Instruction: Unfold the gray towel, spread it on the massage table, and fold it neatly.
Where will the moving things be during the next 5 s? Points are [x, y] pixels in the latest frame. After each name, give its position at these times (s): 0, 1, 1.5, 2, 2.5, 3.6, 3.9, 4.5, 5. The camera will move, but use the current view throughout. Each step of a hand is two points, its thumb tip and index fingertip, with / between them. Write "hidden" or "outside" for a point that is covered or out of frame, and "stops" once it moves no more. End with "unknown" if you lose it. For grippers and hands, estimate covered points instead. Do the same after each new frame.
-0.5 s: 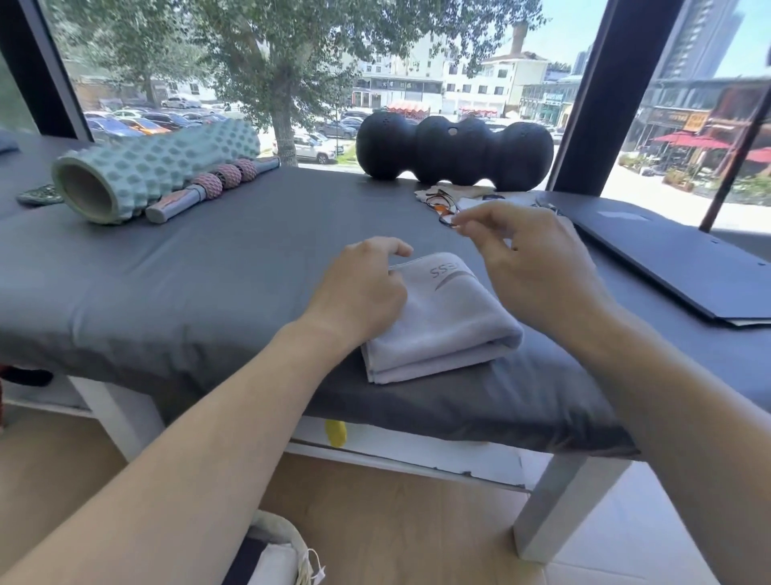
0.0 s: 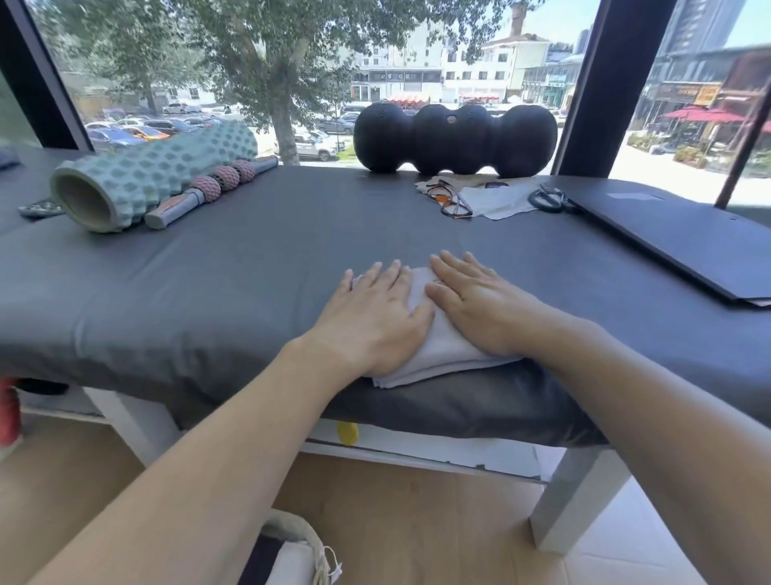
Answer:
gray towel with yoga lettering: [434, 332] [455, 299] [439, 298] [437, 288] [442, 303] [450, 338] [452, 301] [452, 299] [470, 257]
left hand: [422, 296]/[405, 262] [433, 253]/[384, 247] [407, 266]/[409, 263] [390, 297]/[402, 253] [393, 303]/[412, 277] [415, 367]/[437, 293] [429, 336]/[431, 263] [431, 317]/[422, 281] [454, 263]/[427, 256]
right hand: [429, 284]/[432, 256] [488, 272]/[500, 241] [467, 280]/[455, 269] [470, 290]/[464, 258] [486, 305]/[463, 279] [483, 383]/[466, 298] [473, 336]/[466, 264] [475, 318]/[489, 274] [525, 250]/[503, 255]

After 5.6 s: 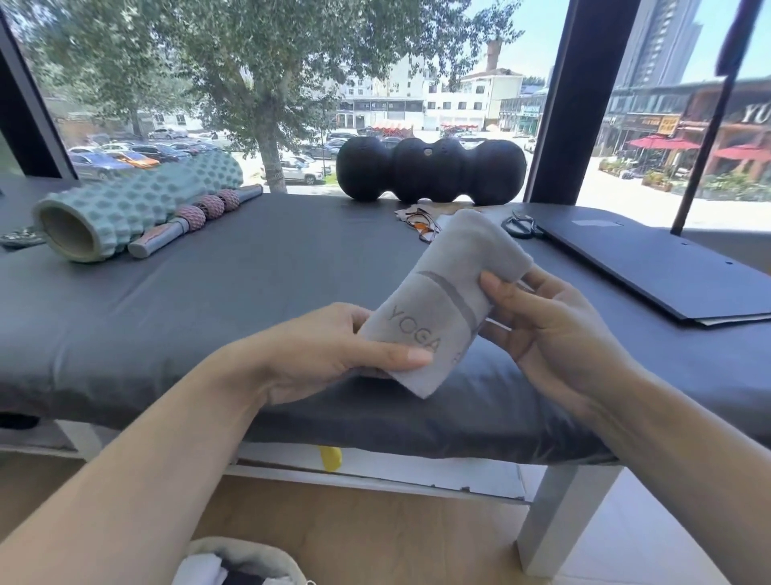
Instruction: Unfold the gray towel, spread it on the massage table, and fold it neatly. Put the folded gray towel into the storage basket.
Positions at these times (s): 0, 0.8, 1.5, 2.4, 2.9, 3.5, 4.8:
gray towel with yoga lettering: [443, 299] [387, 366] [204, 527] outside outside outside outside
left hand: [422, 358]/[429, 351] [399, 287]/[386, 304] [184, 507]/[187, 472] [108, 541]/[107, 493] outside/[117, 546] outside/[121, 547] outside/[112, 564]
right hand: [490, 283]/[470, 260] [397, 364]/[377, 352] [237, 547]/[226, 520] outside outside outside/[231, 560] outside/[221, 558]

